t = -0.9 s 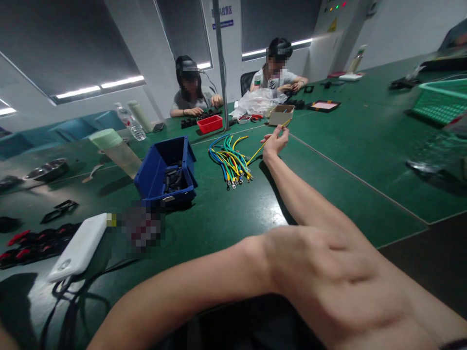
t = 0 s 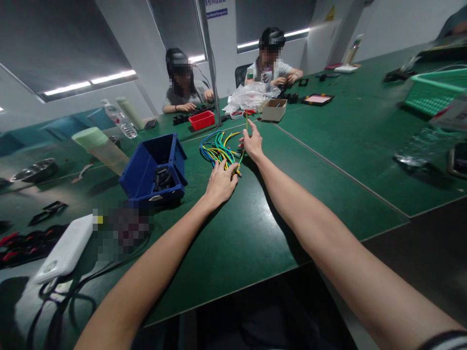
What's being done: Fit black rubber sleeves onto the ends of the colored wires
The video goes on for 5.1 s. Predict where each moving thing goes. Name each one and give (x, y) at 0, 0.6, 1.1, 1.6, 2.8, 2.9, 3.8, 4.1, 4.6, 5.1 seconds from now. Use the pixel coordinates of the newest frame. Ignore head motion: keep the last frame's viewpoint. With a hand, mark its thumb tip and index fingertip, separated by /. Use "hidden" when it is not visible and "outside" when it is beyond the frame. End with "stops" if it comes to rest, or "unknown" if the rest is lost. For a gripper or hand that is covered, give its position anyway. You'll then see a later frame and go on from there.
yellow-green wire with ring terminal: (244, 144) (237, 154) (231, 153) (240, 151) (244, 157) (249, 150) (242, 148) (244, 144) (250, 140) (247, 141)
left hand: (237, 175)/(238, 165) (237, 172)/(234, 161) (231, 169)/(228, 165) (227, 168)/(226, 166) (238, 175)/(233, 175) (246, 185)/(238, 185) (229, 179)/(235, 181) (229, 175)/(224, 177) (154, 170)/(155, 167) (162, 182)/(165, 175)
right hand: (245, 131)/(248, 121) (234, 146)/(233, 136) (226, 152)/(226, 146) (236, 136)/(233, 142) (242, 145)/(242, 154) (246, 147)/(247, 156) (222, 174)/(229, 173) (225, 170)/(232, 169) (229, 173)/(233, 170) (229, 173)/(233, 170)

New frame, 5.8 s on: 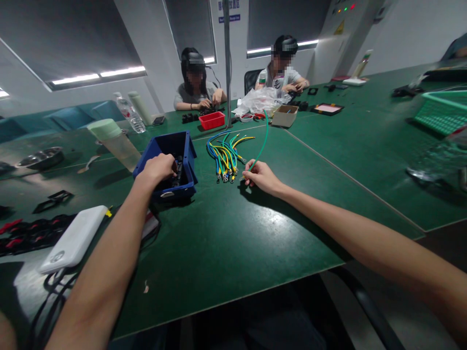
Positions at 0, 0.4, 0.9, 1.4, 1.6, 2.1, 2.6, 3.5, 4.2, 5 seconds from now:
yellow-green wire with ring terminal: (263, 145) (266, 144) (269, 142) (276, 138) (280, 136) (273, 140) (274, 143) stops
black rubber sleeve: hidden (175, 152) (187, 129) (226, 152) (234, 171) (235, 177) stops
left hand: (174, 176)/(175, 171) (174, 151)/(175, 150) (190, 135)/(191, 127) (225, 158)/(231, 150) (234, 174)/(239, 169) (236, 179)/(241, 176) stops
right hand: (242, 174)/(246, 171) (243, 174)/(246, 171) (243, 172)/(246, 170) (246, 168)/(250, 165) (248, 166)/(252, 164) (247, 171)/(251, 166) stops

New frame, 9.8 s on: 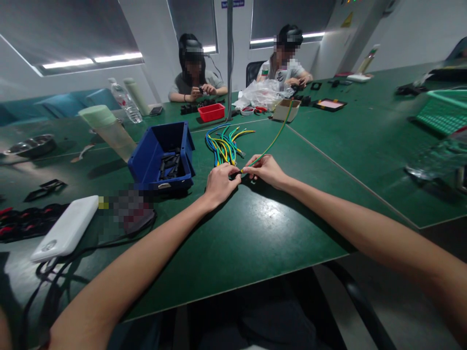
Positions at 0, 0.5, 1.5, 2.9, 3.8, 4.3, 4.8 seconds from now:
yellow-green wire with ring terminal: (278, 136) (275, 138) (269, 149) (268, 146) (278, 144) (282, 146) (282, 145)
left hand: (239, 175)/(240, 175) (239, 176)/(241, 176) (242, 176)/(242, 175) (243, 175)/(243, 174) (241, 175)/(245, 166) stops
right hand: (241, 170)/(246, 169) (241, 171)/(248, 170) (243, 171)/(249, 171) (241, 169)/(249, 172) (248, 162)/(253, 164) (246, 167)/(251, 168) (246, 168)/(248, 168)

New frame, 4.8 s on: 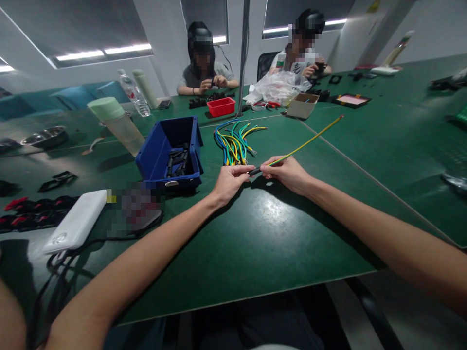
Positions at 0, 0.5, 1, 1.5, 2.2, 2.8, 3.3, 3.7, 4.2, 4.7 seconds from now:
yellow-green wire with ring terminal: (302, 146) (304, 146) (305, 145) (307, 140) (305, 139) (301, 140) (300, 141) (297, 145) (281, 153) (284, 146)
left hand: (252, 176)/(256, 169) (253, 177)/(256, 170) (257, 179)/(255, 170) (256, 178)/(256, 172) (257, 179)/(258, 175) (255, 176)/(258, 173) (254, 178)/(256, 174) stops

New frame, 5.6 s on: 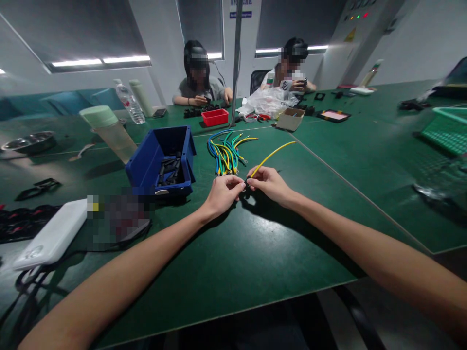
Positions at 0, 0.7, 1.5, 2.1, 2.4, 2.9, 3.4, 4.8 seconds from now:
yellow-green wire with ring terminal: (266, 157) (259, 156) (255, 155) (256, 155) (260, 148) (265, 145) (275, 148) (284, 149)
black rubber sleeve: (246, 185) (247, 183) (245, 184) (247, 181) (258, 180) (263, 175) (274, 171) (288, 162)
left hand: (246, 185)/(246, 188) (246, 187)/(246, 189) (244, 187)/(244, 191) (243, 175)/(244, 180) (178, 123)/(182, 125) (186, 171)/(184, 167) (179, 164)/(180, 163) (181, 162)/(181, 162)
right hand: (245, 182)/(249, 179) (246, 182)/(247, 171) (244, 182)/(243, 168) (248, 180)/(246, 165) (254, 177)/(250, 162) (261, 174)/(257, 158) (271, 169)/(270, 156) (289, 159)/(287, 151)

